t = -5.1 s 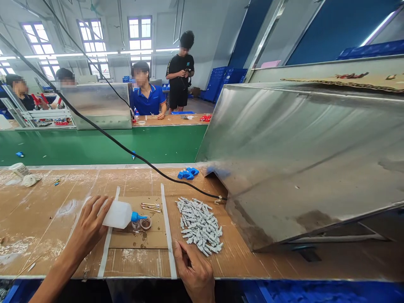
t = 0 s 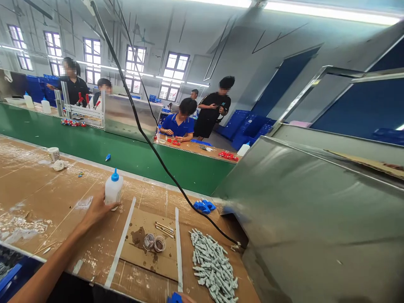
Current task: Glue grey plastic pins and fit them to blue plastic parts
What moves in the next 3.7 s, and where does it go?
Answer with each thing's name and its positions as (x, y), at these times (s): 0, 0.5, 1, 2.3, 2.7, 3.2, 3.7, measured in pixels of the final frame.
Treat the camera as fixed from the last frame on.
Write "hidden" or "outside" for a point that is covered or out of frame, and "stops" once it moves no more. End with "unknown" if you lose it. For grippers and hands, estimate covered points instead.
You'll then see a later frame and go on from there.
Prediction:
blue plastic part: hidden hidden (141, 293) (137, 284) (130, 277) (127, 276) (131, 265)
grey plastic pin: hidden hidden hidden (191, 250) (166, 238) (161, 244) (154, 251)

